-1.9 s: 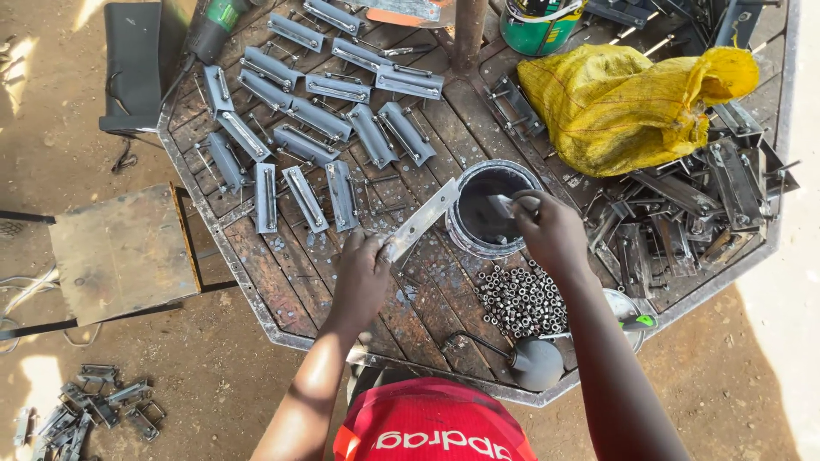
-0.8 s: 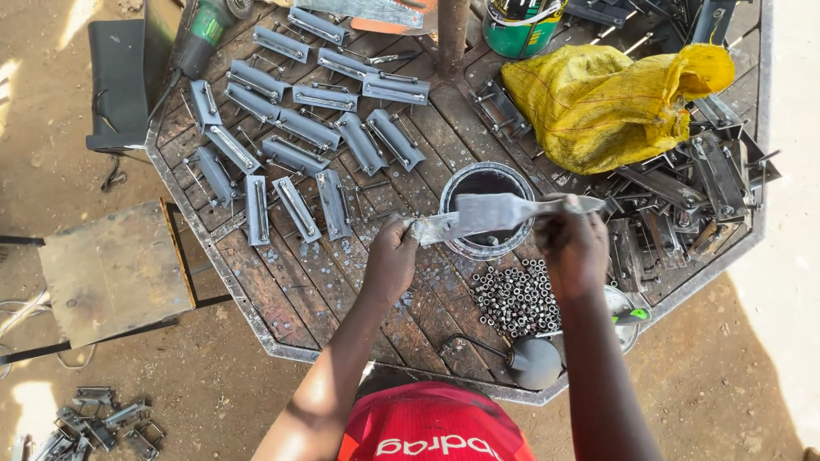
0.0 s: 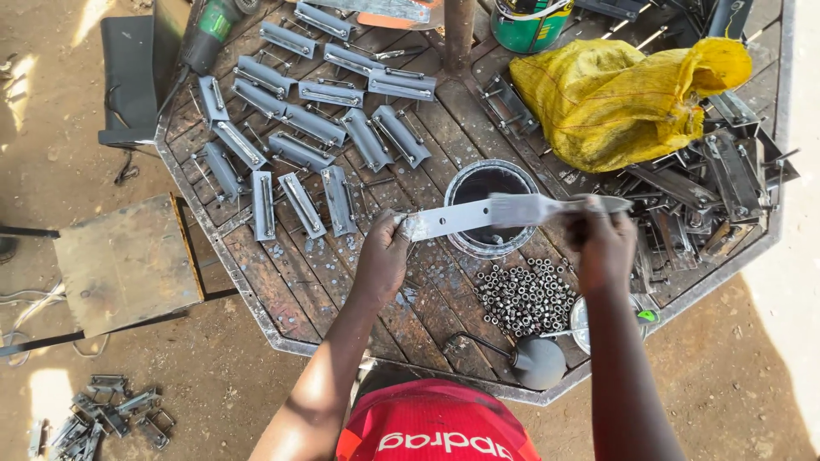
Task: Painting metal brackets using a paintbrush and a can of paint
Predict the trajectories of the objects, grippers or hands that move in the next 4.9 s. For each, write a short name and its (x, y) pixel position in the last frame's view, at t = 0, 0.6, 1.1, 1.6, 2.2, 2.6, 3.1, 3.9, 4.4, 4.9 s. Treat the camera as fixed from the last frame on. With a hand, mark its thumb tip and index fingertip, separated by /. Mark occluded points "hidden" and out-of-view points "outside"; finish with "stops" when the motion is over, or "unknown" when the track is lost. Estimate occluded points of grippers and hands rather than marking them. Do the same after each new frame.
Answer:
metal angle bracket with holes: (450, 219) (447, 212) (460, 207) (459, 212) (432, 249) (410, 255) (390, 279) (363, 242) (374, 243) (394, 256)
paintbrush: (548, 207) (584, 195) (502, 231) (501, 248) (521, 235) (565, 246) (422, 268) (391, 260) (374, 281) (468, 291)
left hand: (404, 216)/(411, 225) (398, 226)/(407, 234) (404, 234)/(402, 241) (401, 239)/(398, 247) (389, 251)/(403, 256) (350, 272)/(356, 272) (355, 271)/(363, 264) (361, 240)/(352, 240) (346, 255)/(359, 258) (352, 260)/(359, 273)
right hand: (591, 200)/(578, 202) (620, 201)/(606, 195) (537, 227)/(520, 231) (543, 243)/(520, 251) (567, 230)/(554, 229) (602, 245)/(594, 242) (421, 284)/(417, 263) (379, 262)/(384, 267) (362, 278)/(367, 279) (501, 309)/(490, 290)

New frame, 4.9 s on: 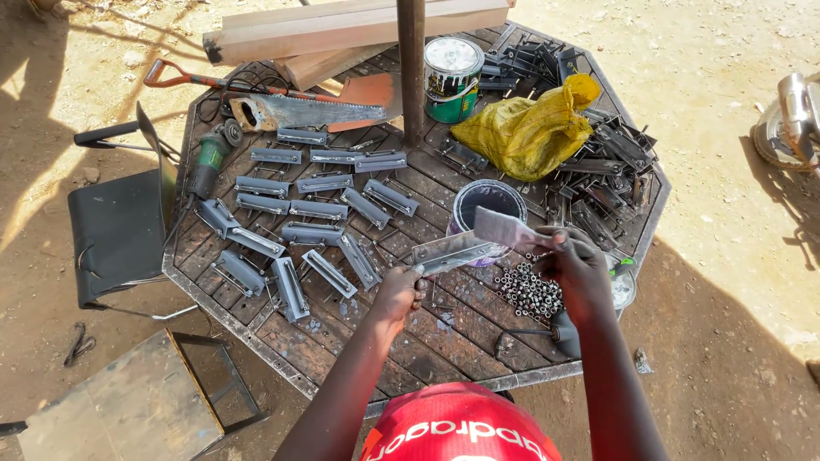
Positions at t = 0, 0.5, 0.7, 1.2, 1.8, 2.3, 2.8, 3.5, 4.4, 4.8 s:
metal angle bracket with holes: (452, 252) (452, 253) (451, 255) (456, 245) (450, 244) (458, 256) (461, 253) (456, 254) (469, 267) (460, 260)
paintbrush: (528, 237) (511, 247) (490, 250) (506, 250) (548, 246) (492, 257) (500, 260) (563, 255) (491, 264) (489, 245)
left hand: (419, 269)/(428, 278) (426, 267)/(431, 272) (421, 264)/(429, 269) (421, 263)/(428, 268) (415, 260)/(424, 266) (424, 270)/(433, 273) (424, 259)/(432, 266) (407, 259)/(413, 266) (434, 271)/(438, 274) (427, 265)/(431, 268)
right hand: (559, 231)/(541, 232) (524, 248)/(520, 247) (502, 251)/(500, 245) (504, 264)/(509, 255) (571, 244)/(559, 258) (512, 236)/(504, 256) (531, 242)/(517, 260) (579, 249)/(572, 262) (488, 271)/(479, 259) (501, 253)/(497, 251)

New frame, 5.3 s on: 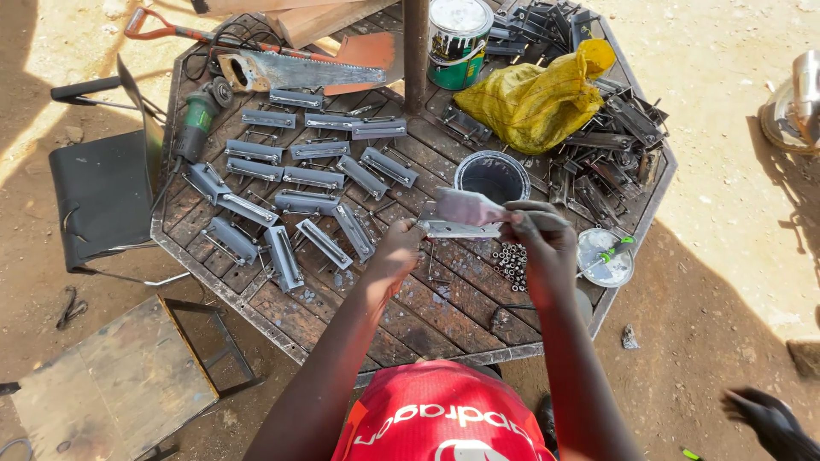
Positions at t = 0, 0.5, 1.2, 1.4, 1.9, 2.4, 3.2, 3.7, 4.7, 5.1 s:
metal angle bracket with holes: (459, 229) (442, 206) (426, 205) (425, 201) (407, 192) (418, 197) (423, 201) (428, 197) stops
paintbrush: (495, 214) (559, 207) (549, 200) (532, 185) (488, 178) (514, 169) (458, 192) (456, 193) (517, 176) (471, 181)
left hand: (427, 223)/(433, 231) (400, 215)/(406, 214) (392, 213)/(403, 216) (392, 211)/(402, 219) (381, 200)/(392, 207) (391, 206)/(400, 213) (400, 217)/(407, 222) (402, 207)/(410, 211) (395, 213)/(401, 217) (400, 209)/(405, 212)
right hand: (513, 215)/(507, 214) (582, 208)/(578, 207) (562, 198)/(560, 200) (544, 183)/(543, 181) (481, 180)/(487, 182) (528, 163)/(524, 169) (479, 170)/(473, 179) (477, 178)/(469, 187) (542, 180)/(537, 175) (489, 184)/(480, 183)

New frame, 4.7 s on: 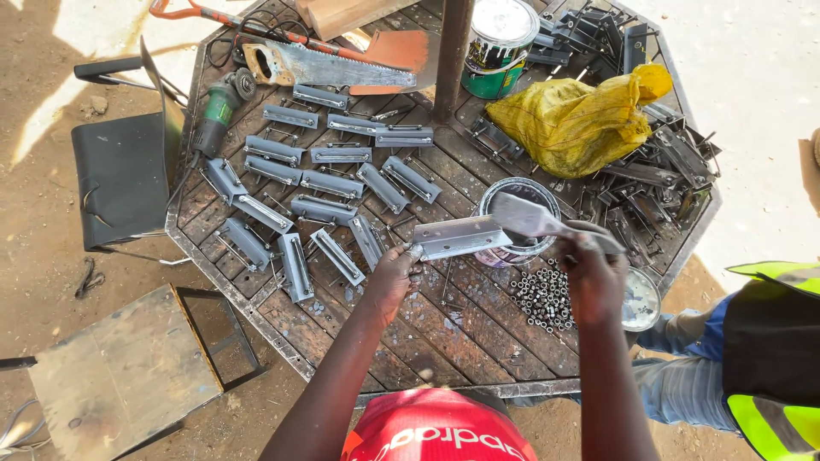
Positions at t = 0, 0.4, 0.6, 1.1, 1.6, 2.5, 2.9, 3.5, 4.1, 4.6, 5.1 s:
metal angle bracket with holes: (459, 237) (454, 240) (456, 234) (463, 237) (451, 217) (424, 213) (419, 209) (429, 222) (455, 268) (450, 255) (454, 250)
paintbrush: (551, 225) (500, 230) (548, 225) (507, 239) (573, 244) (496, 213) (521, 207) (544, 174) (518, 236) (559, 238) (553, 252)
left hand: (414, 250)/(420, 254) (420, 246)/(425, 248) (415, 246)/(423, 248) (428, 244)/(435, 242) (420, 249)/(422, 259) (419, 267)/(416, 269) (417, 263)/(414, 266) (417, 267)/(417, 276) (397, 275)/(407, 263) (392, 265)/(401, 251) (397, 257)/(405, 249)
right hand: (578, 235)/(573, 227) (520, 237)/(510, 233) (568, 231)/(560, 223) (532, 230)/(519, 234) (599, 248)/(594, 251) (519, 213)/(510, 219) (547, 212)/(538, 218) (584, 175)/(564, 187) (556, 225)/(539, 228) (588, 234)/(580, 234) (584, 248)/(573, 249)

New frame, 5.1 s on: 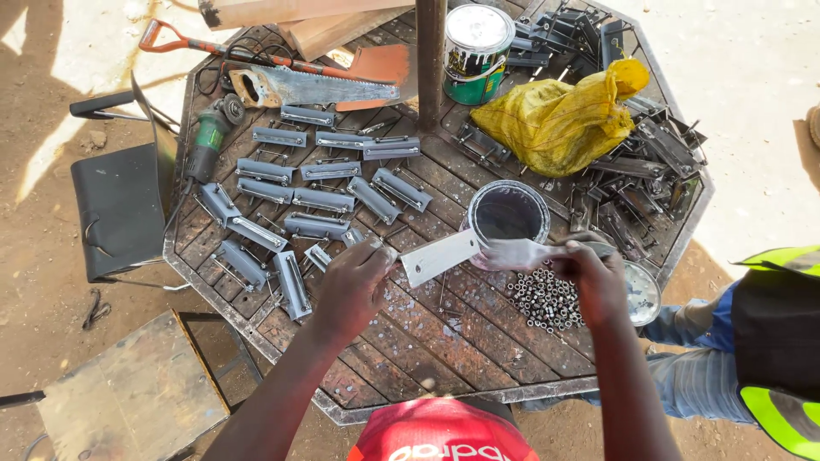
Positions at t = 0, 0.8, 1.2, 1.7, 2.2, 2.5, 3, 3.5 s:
metal angle bracket with holes: (439, 257) (451, 305) (434, 278) (423, 269) (429, 260) (424, 259) (428, 261) (433, 257)
paintbrush: (541, 252) (515, 260) (509, 262) (541, 264) (474, 275) (470, 263) (485, 273) (519, 253)
left hand: (384, 269)/(390, 260) (414, 294)/(406, 306) (397, 273)/(396, 276) (371, 275)/(374, 271) (390, 266)/(388, 266) (388, 263)/(389, 265) (391, 266)/(394, 265) (387, 265)/(394, 255)
right hand: (571, 247)/(560, 248) (533, 240)/(532, 249) (551, 256)/(530, 250) (569, 263)/(559, 258) (506, 265)/(490, 264) (502, 260)/(485, 253) (517, 265)/(500, 263) (544, 246)/(536, 247)

